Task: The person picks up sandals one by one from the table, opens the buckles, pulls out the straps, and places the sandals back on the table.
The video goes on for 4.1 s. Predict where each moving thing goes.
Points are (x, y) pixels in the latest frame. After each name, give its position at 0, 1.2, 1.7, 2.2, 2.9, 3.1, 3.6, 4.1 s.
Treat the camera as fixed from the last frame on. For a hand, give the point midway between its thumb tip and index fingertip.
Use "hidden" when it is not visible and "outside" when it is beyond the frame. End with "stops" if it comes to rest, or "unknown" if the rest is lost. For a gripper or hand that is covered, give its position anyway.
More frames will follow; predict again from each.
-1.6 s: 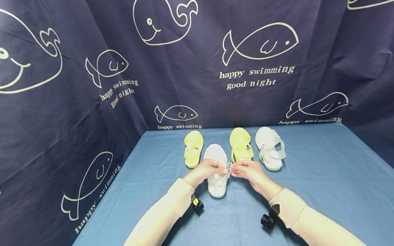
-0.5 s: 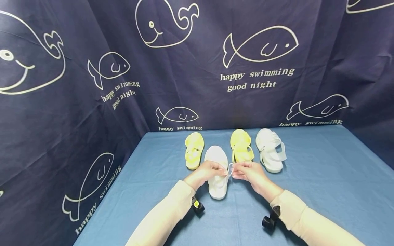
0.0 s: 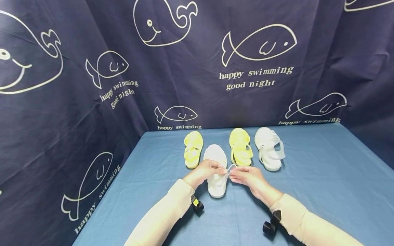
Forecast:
left hand: (229, 172) (230, 172) (230, 171) (230, 168) (229, 167) (228, 166) stops
right hand: (236, 172) (238, 164) (234, 168) (230, 171) stops

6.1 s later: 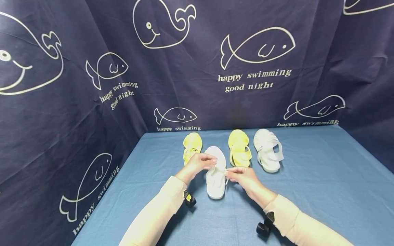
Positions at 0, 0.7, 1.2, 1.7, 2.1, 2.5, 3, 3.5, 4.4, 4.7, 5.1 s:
left hand: (220, 161) (228, 161) (228, 164) (226, 162) (223, 160) (221, 161) (222, 163) (219, 161) (217, 158) stops

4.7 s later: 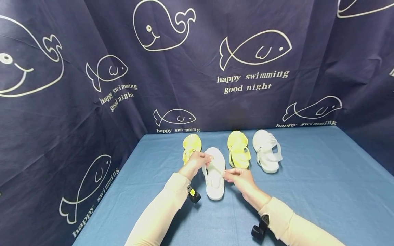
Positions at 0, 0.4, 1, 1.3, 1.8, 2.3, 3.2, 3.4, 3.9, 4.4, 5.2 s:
left hand: (216, 160) (215, 159) (215, 158) (214, 157) (215, 155) (213, 156) (209, 163) (209, 166) (210, 176) (213, 185) (215, 182)
right hand: (228, 174) (228, 174) (229, 174) (229, 175) (229, 175) (229, 174) (230, 176) (230, 177) (228, 180) (225, 185) (225, 182)

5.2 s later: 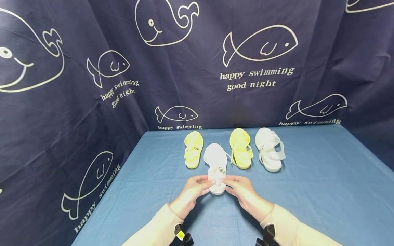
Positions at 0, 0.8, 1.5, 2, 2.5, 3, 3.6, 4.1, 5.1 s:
white sandal: (216, 169) (216, 167) (215, 163) (215, 160) (215, 158) (215, 156) (215, 154) (215, 153) (215, 149)
left hand: (217, 180) (216, 178) (216, 174) (216, 171) (217, 168) (216, 166) (217, 163) (216, 161) (217, 158)
right hand: (227, 180) (226, 177) (225, 173) (225, 170) (225, 167) (225, 165) (225, 163) (225, 161) (225, 158)

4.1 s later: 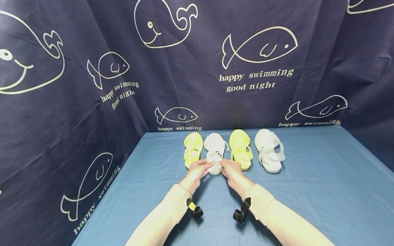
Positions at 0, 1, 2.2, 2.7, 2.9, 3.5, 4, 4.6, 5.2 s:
left hand: (215, 163) (217, 159) (218, 148) (226, 147) (232, 149) (237, 151) (239, 153) (243, 156) (243, 159)
right hand: (225, 162) (225, 159) (227, 155) (232, 151) (240, 148) (257, 144) (255, 152) (254, 155) (255, 158)

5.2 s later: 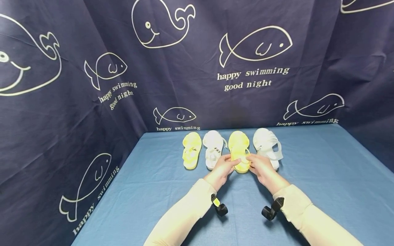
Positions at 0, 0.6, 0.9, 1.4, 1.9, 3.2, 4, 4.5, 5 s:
yellow sandal: (240, 152) (241, 156) (241, 157) (242, 161) (243, 164) (244, 169) stops
left hand: (241, 158) (242, 162) (241, 164) (242, 168) (242, 171) (243, 178) (241, 177) stops
right hand: (253, 156) (255, 161) (254, 163) (255, 167) (256, 170) (258, 178) (259, 176) (256, 165) (244, 162)

